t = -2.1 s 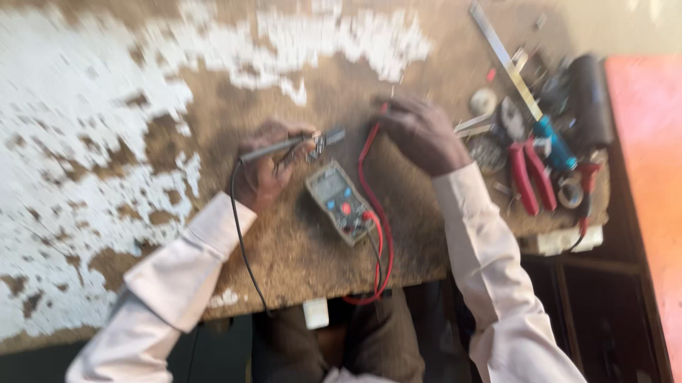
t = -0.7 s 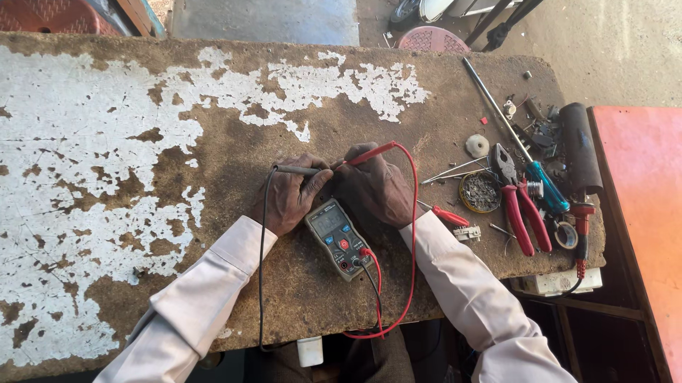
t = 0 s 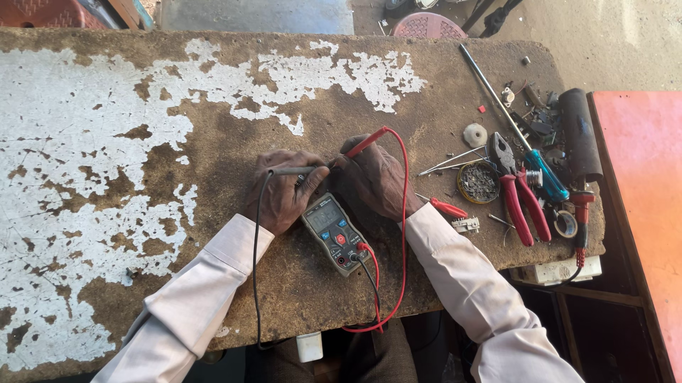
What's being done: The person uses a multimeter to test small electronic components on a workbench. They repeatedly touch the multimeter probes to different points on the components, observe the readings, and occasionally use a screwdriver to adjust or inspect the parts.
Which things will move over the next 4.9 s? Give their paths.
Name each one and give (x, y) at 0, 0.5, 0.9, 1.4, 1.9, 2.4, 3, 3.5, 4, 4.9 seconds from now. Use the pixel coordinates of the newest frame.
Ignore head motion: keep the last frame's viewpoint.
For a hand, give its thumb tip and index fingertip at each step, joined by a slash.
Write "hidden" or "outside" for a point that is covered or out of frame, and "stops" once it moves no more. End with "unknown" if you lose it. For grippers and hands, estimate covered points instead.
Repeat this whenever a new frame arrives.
black multimeter probe: (295, 170) (288, 172) stops
left hand: (326, 172)/(320, 165) (326, 172)/(320, 164) (323, 171)/(315, 165) (314, 170)/(306, 169) stops
right hand: (344, 165)/(347, 151) (345, 169)/(349, 157) (344, 167)/(348, 154) (340, 165)/(345, 154) (335, 170)/(342, 159) stops

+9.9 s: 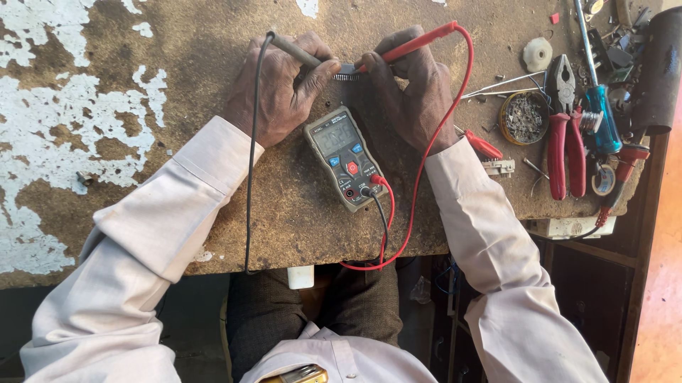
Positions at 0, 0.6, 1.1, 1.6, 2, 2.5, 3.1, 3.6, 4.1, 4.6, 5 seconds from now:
red multimeter probe: (412, 45) (413, 43) (413, 41) (409, 43) (387, 68) (328, 72) (399, 49) (412, 49) stops
black multimeter probe: (298, 52) (296, 51) (296, 50) (292, 56) hidden hidden (278, 65) (294, 60) stops
left hand: (335, 66)/(327, 62) (335, 65)/(327, 62) (334, 64)/(326, 62) (331, 70)/(323, 68) (376, 60)/(367, 61) unknown
right hand: (370, 58)/(380, 51) (372, 54)/(383, 49) (370, 55)/(381, 46) (367, 57)/(375, 49) (341, 83)/(344, 60) (333, 91)/(335, 80) (363, 69)/(375, 60) (372, 65)/(382, 59) stops

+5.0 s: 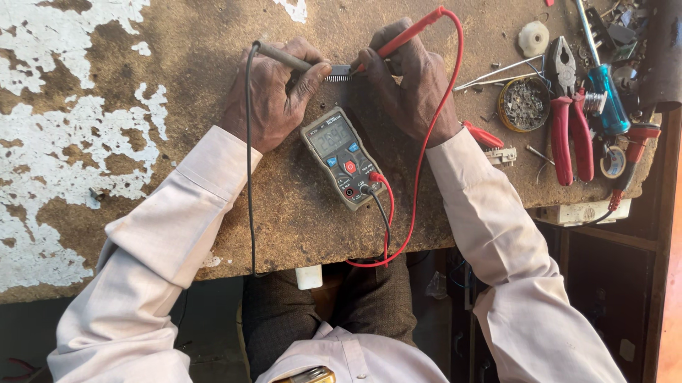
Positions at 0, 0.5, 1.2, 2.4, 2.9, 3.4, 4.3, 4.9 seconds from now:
black multimeter probe: (286, 59) (277, 50) (277, 53) (271, 52) (279, 54) (286, 56) stops
left hand: (326, 69)/(318, 68) (324, 59)/(317, 54) (328, 59)/(322, 55) (322, 57)/(313, 54) (328, 67)/(322, 64) stops

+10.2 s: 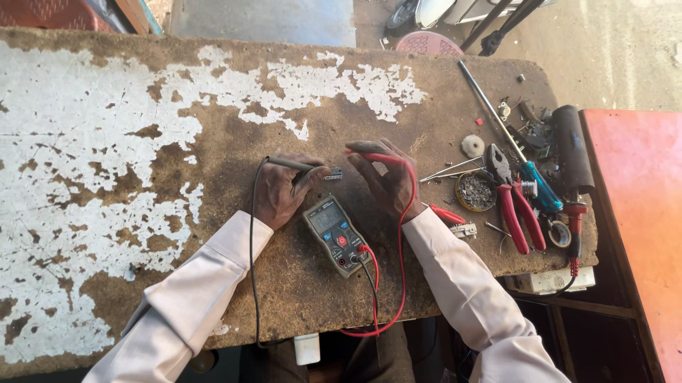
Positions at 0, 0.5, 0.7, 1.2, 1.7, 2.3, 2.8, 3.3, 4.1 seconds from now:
red multimeter probe: (379, 159) (366, 166) (356, 173) (361, 182) (364, 176) (373, 166) (400, 162) (383, 185) (386, 185)
black multimeter probe: (292, 164) (284, 195) (310, 222) (308, 209) (292, 189) (277, 177) (270, 171) stops
small gray multi-pin switch: (334, 173) (334, 170) (335, 176) (338, 189) (337, 191) (343, 175) stops
small metal potentiometer: hidden hidden (321, 182) (307, 190) stops
left hand: (326, 171)/(321, 165) (322, 169)/(325, 157) (336, 197)/(337, 190) (321, 187)/(327, 170) (319, 166)/(321, 155) (329, 184)/(321, 177) (318, 173)/(313, 172) stops
right hand: (353, 160)/(351, 147) (342, 176)/(339, 150) (342, 187)/(334, 164) (341, 184)/(343, 170) (342, 182)/(345, 166) (347, 168)/(356, 152) (400, 149)/(379, 126) (351, 178)/(352, 168) (351, 179)/(353, 173)

